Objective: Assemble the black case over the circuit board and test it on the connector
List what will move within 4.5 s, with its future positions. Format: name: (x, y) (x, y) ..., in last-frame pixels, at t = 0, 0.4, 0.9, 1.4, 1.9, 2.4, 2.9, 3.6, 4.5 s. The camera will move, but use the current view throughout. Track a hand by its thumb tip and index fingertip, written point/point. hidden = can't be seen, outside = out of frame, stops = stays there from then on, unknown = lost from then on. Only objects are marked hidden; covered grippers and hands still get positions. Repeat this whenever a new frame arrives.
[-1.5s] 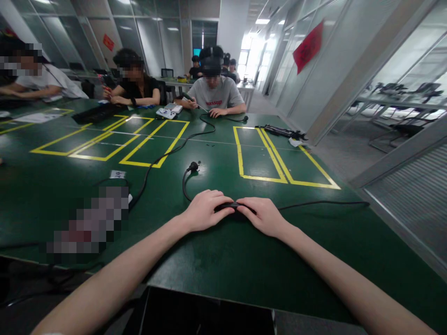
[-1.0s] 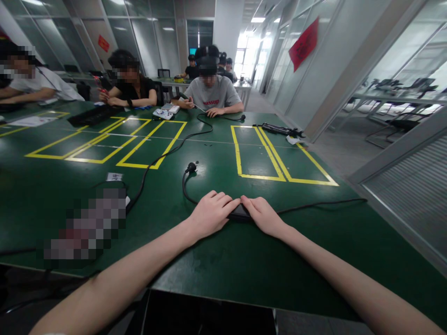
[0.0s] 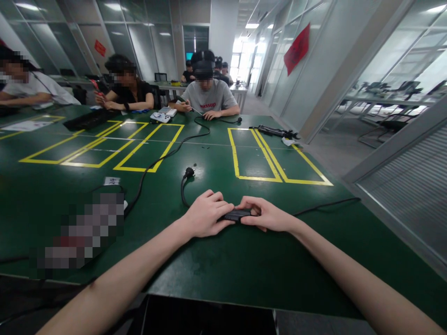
circuit board with power cord: (237, 216) (264, 175) (311, 168) (309, 177) (302, 179) (309, 175) (307, 176) (305, 177) (302, 178)
black case top cover: (237, 214) (263, 173) (310, 167) (313, 178) (311, 176) hidden hidden hidden hidden
left hand: (234, 220)/(230, 211) (221, 208)/(230, 193) (224, 214)/(228, 210) stops
right hand: (237, 221)/(238, 215) (264, 178)/(269, 180) (306, 169)/(312, 172) (299, 176)/(308, 175) (317, 172)/(317, 175) (302, 176)/(312, 169) (296, 178)/(303, 178) (296, 179)/(301, 175) (290, 179)/(297, 178)

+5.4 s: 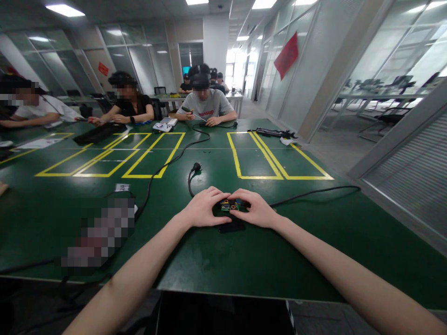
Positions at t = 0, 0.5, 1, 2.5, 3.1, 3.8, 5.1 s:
black case bottom shell: (233, 226) (233, 226) (233, 226) (232, 210) (231, 211) stops
left hand: (231, 221)/(232, 197) (226, 211)/(229, 196) (214, 205)/(214, 206) (217, 205)/(222, 204) (216, 203)/(220, 205) (214, 204)/(217, 209) (215, 201)/(222, 196)
right hand: (231, 210)/(226, 202) (231, 214)/(225, 199) (232, 210)/(226, 201) (239, 203)/(241, 207) (239, 202)/(245, 211) (238, 202)/(242, 208) (236, 201)/(236, 198)

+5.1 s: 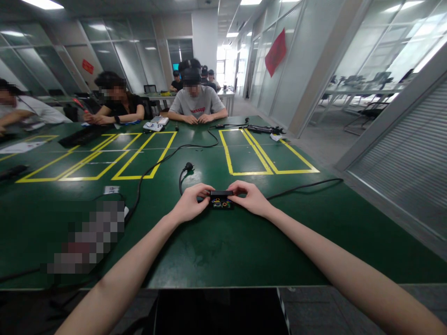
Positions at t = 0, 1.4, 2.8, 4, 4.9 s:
circuit board with power cord: (221, 203) (223, 201) (223, 203) (297, 163) (293, 168)
black case top cover: (221, 194) (223, 199) (223, 201) (296, 161) (297, 167)
left hand: (208, 199)/(215, 194) (219, 206)/(222, 195) (223, 212)/(222, 197) (220, 209)/(224, 203) (220, 209)/(224, 203)
right hand: (228, 198)/(228, 195) (224, 207)/(222, 198) (225, 195)/(229, 197) (291, 165)/(297, 164) (287, 168)/(296, 165)

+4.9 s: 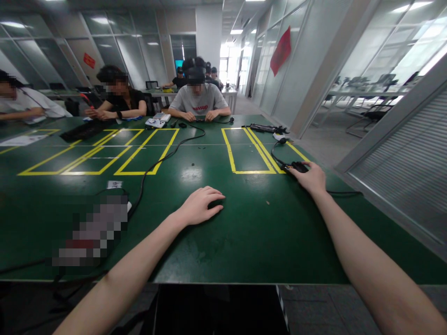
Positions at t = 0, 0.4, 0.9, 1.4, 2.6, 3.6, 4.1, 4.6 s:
circuit board with power cord: (296, 168) (296, 166) (296, 167) (296, 166) (291, 169) (226, 205) (221, 201) (219, 202)
black case top cover: (300, 167) hidden hidden hidden hidden (213, 188) stops
left hand: (222, 207)/(226, 201) (222, 207)/(225, 203) (223, 207)/(225, 203) (222, 207)/(225, 204) (223, 207)/(225, 204) (224, 220)/(224, 202) (222, 213)/(222, 196) (222, 212)/(223, 192)
right hand: (290, 168)/(299, 165) (288, 169)/(294, 169) (287, 171)/(291, 169) (287, 171)/(292, 170) (281, 172)/(287, 171) (236, 201)/(233, 199) (230, 199)/(229, 199) (229, 201)/(228, 203)

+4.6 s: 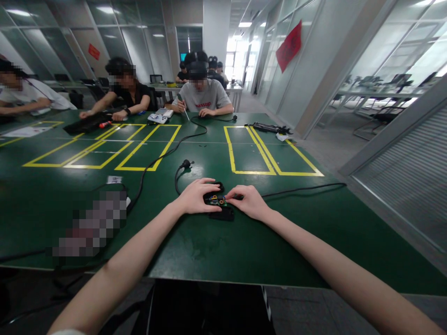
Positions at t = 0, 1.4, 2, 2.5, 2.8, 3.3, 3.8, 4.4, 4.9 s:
black case top cover: (219, 186) (219, 186) (219, 186) (219, 186) (219, 186) (209, 187) (219, 193) (219, 192) (219, 199)
left hand: (220, 211)/(222, 191) (209, 204)/(208, 203) (206, 202)/(205, 206) (207, 203)/(207, 207) (208, 202)/(206, 208) (204, 190)/(206, 183) (211, 195)/(213, 188) (211, 189)/(211, 189) (214, 199)/(213, 197)
right hand: (227, 201)/(226, 202) (230, 201)/(229, 203) (231, 206)/(229, 206) (232, 204)/(232, 205) (232, 205)/(234, 208) (233, 195)/(229, 196) (229, 193)/(223, 188) (229, 195)/(224, 189) (226, 203)/(223, 198)

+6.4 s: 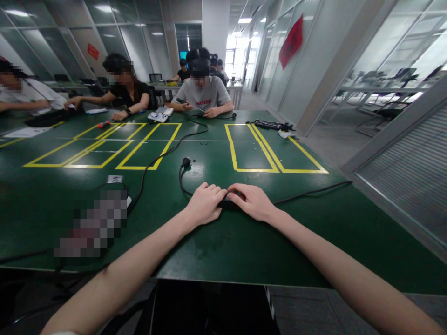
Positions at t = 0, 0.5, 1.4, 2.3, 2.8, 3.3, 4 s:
circuit board with power cord: (227, 201) (226, 197) (246, 175) (306, 170) (306, 171) (308, 169) hidden
black case top cover: (227, 199) (226, 196) (246, 173) (305, 168) (314, 169) hidden hidden
left hand: (219, 205)/(224, 197) (225, 204)/(221, 197) (225, 199)/(232, 183) (224, 204)/(227, 201) (223, 203)/(226, 202) unknown
right hand: (226, 196)/(229, 198) (228, 204)/(225, 194) (247, 175)/(257, 177) (298, 172)/(306, 170) (313, 168)/(314, 168) (300, 171)/(309, 173) unknown

